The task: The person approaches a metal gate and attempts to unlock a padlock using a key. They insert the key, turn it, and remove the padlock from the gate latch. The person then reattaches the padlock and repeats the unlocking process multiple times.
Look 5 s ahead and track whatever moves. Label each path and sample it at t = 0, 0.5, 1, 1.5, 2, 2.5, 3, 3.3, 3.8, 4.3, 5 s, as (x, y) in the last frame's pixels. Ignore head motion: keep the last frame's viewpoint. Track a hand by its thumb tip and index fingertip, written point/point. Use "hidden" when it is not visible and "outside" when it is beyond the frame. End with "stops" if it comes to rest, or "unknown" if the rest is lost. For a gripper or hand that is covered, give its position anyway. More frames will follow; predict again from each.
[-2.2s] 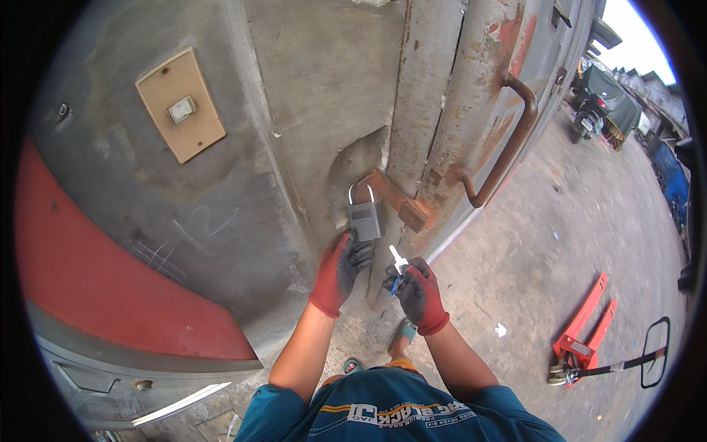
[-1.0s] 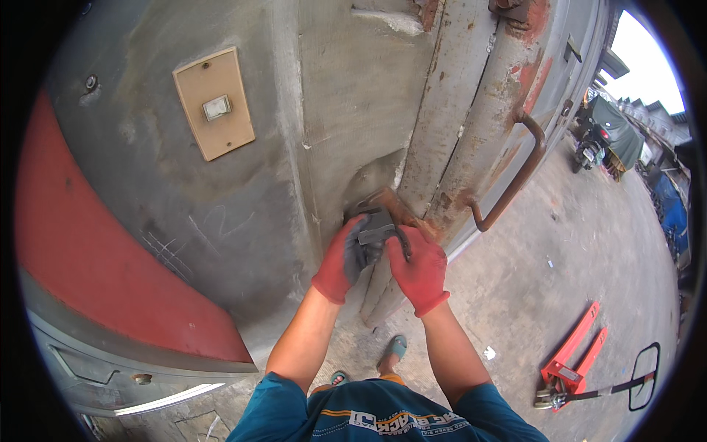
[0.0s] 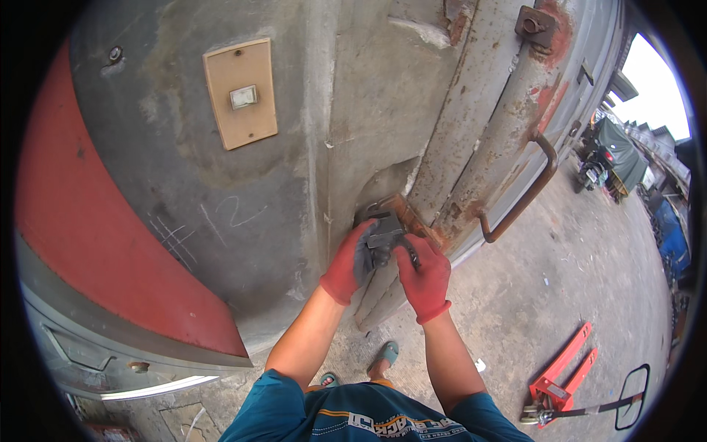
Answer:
bunch of keys: (401, 242) hidden hidden hidden (428, 334) (501, 335) (527, 334) (537, 330) (548, 281) (550, 285) (567, 215)
left hand: (369, 221)/(386, 224) (362, 225)/(380, 227) (361, 231)/(374, 232) (359, 233)/(373, 232) (339, 249)/(351, 250) (448, 299)/(443, 292) (544, 174)/(556, 159) (557, 138)/(568, 141) (573, 146)/(581, 139) stops
right hand: (398, 251)/(405, 239) (394, 245)/(407, 237) (393, 251)/(398, 244) (388, 254)/(397, 249) (425, 339)/(426, 329) (501, 337)/(497, 337) (527, 336)/(525, 337) (539, 330)/(537, 331) (549, 282)/(546, 283) (551, 286)/(548, 287) (566, 214)/(563, 214)

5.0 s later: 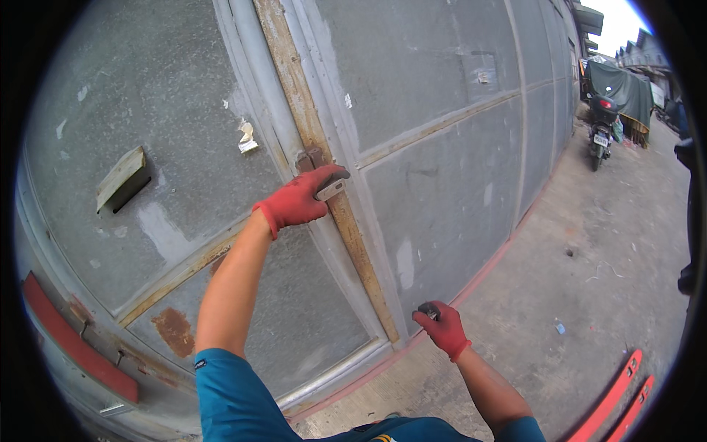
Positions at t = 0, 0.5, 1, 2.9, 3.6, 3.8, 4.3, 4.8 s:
bunch of keys: (429, 313) (350, 184) (351, 185) outside (194, 421) (195, 415) (188, 414) (154, 377)
silver metal padlock: (330, 188) (335, 187) (338, 184) (322, 199) stops
left hand: (324, 205)/(344, 175) (326, 206)/(347, 175) (327, 207)/(347, 175) outside (193, 426)/(196, 424) (192, 421)/(194, 420) (155, 380)/(158, 367) (139, 364)/(145, 356)
right hand: (416, 317)/(421, 312) (342, 191)/(351, 192) (353, 191)/(354, 189) outside (195, 412)/(192, 411) (197, 407)/(195, 405) (187, 402)/(188, 406) (154, 359)/(153, 358)

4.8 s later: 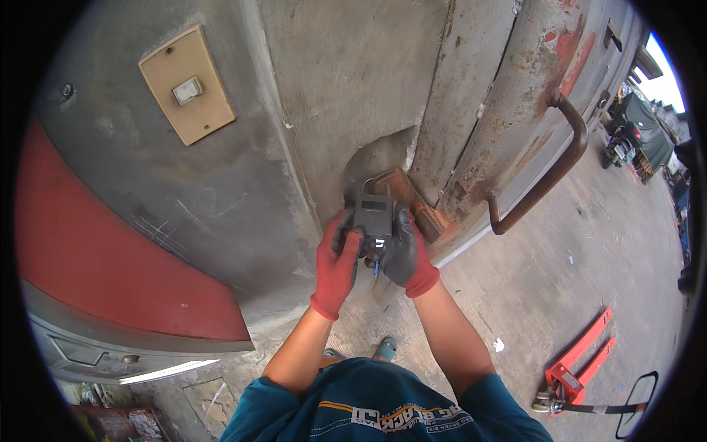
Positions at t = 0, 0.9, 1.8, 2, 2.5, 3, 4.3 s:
dark gray padlock: (374, 215) (367, 219) (352, 217) (351, 216) (365, 222) (367, 223) (368, 199)
bunch of keys: (377, 254) (369, 251) (365, 245) (366, 248) (369, 255) (364, 258) hidden
left hand: (356, 231)/(353, 212) (362, 242)/(349, 217) (349, 229)/(344, 216) (350, 231)/(343, 216) (366, 259)/(345, 221) (368, 257)/(342, 223) (374, 235)/(364, 216)
right hand: (407, 211)/(372, 213) (381, 214)/(361, 212) (358, 217)/(348, 210) (357, 214)/(346, 208) (378, 215)/(359, 211) (383, 213)/(361, 208) (396, 193)/(368, 186)

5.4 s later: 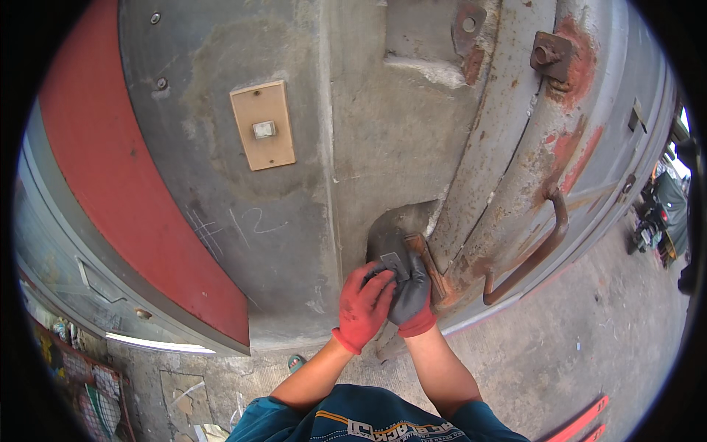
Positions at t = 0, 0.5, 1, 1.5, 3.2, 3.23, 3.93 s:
dark gray padlock: (394, 254) (397, 255) (389, 261) (392, 275) stops
bunch of keys: hidden hidden (378, 299) (381, 315) (367, 329) (368, 331) (396, 335)
left hand: (391, 286)/(389, 273) (392, 284)/(390, 270) (369, 286)/(365, 265) (368, 308)/(367, 291) (362, 332)/(358, 330) (363, 332)/(358, 331) (366, 279)/(379, 271)
right hand: (416, 255)/(393, 246) (417, 253)/(394, 246) (412, 261)/(382, 265) (415, 293)/(390, 293) (384, 337)/(391, 319) (380, 339)/(390, 320) (401, 327)/(391, 327)

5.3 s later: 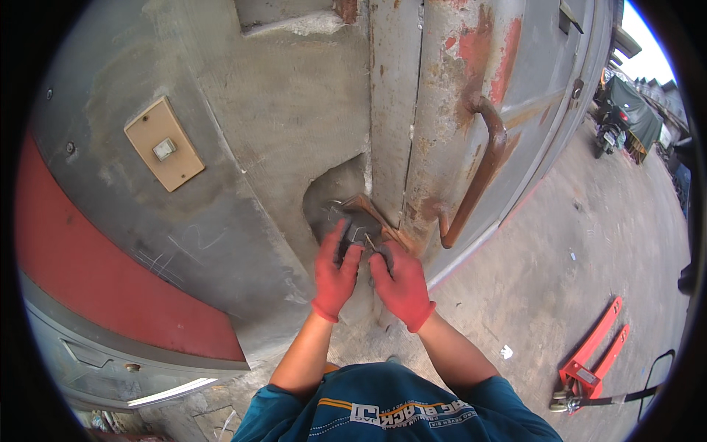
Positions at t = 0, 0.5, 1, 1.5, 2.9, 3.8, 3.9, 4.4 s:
left hand: (357, 248)/(344, 221) (354, 245)/(341, 218) (353, 245)/(343, 214) (344, 247)/(345, 220) (336, 239)/(342, 220) stops
right hand: (375, 257)/(377, 254) (368, 258)/(375, 256) (369, 259)/(376, 257) (369, 270)/(371, 257) (365, 258)/(361, 262) (366, 252)/(359, 255) (366, 253)/(360, 256) (376, 249)/(379, 227)

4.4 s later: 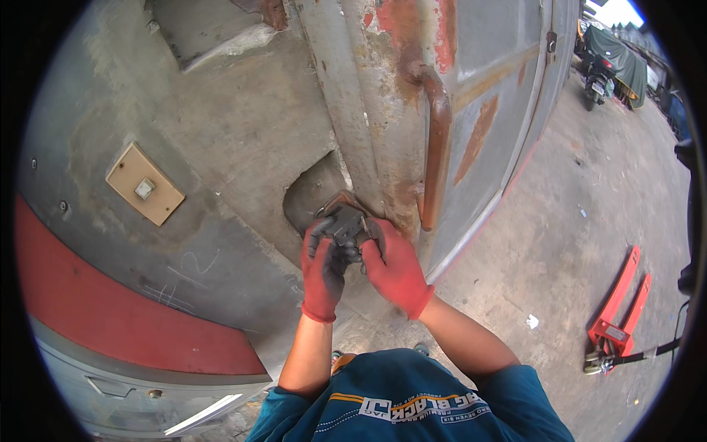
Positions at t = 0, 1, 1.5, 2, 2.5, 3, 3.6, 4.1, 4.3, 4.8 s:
bunch of keys: (363, 230) (360, 250) (357, 247) (366, 254) (371, 257) (365, 256) (378, 250) (356, 252) (361, 250) (373, 243)
left hand: (326, 238)/(329, 218) (331, 246)/(331, 226) (333, 251)/(333, 231) (334, 252)/(332, 231) (334, 256)/(333, 236) (332, 254)/(332, 235) (334, 249)/(338, 228) (333, 246)/(336, 225) (335, 247)/(342, 225) (332, 253)/(337, 227)
right hand: (366, 243)/(366, 220) (353, 254)/(360, 235) (357, 251)/(363, 238) (355, 250)/(362, 237) (354, 258)/(363, 245) (355, 257)/(363, 242) (366, 250)/(365, 240) (359, 258)/(353, 241) (364, 255)/(354, 236) (378, 249)/(351, 246)

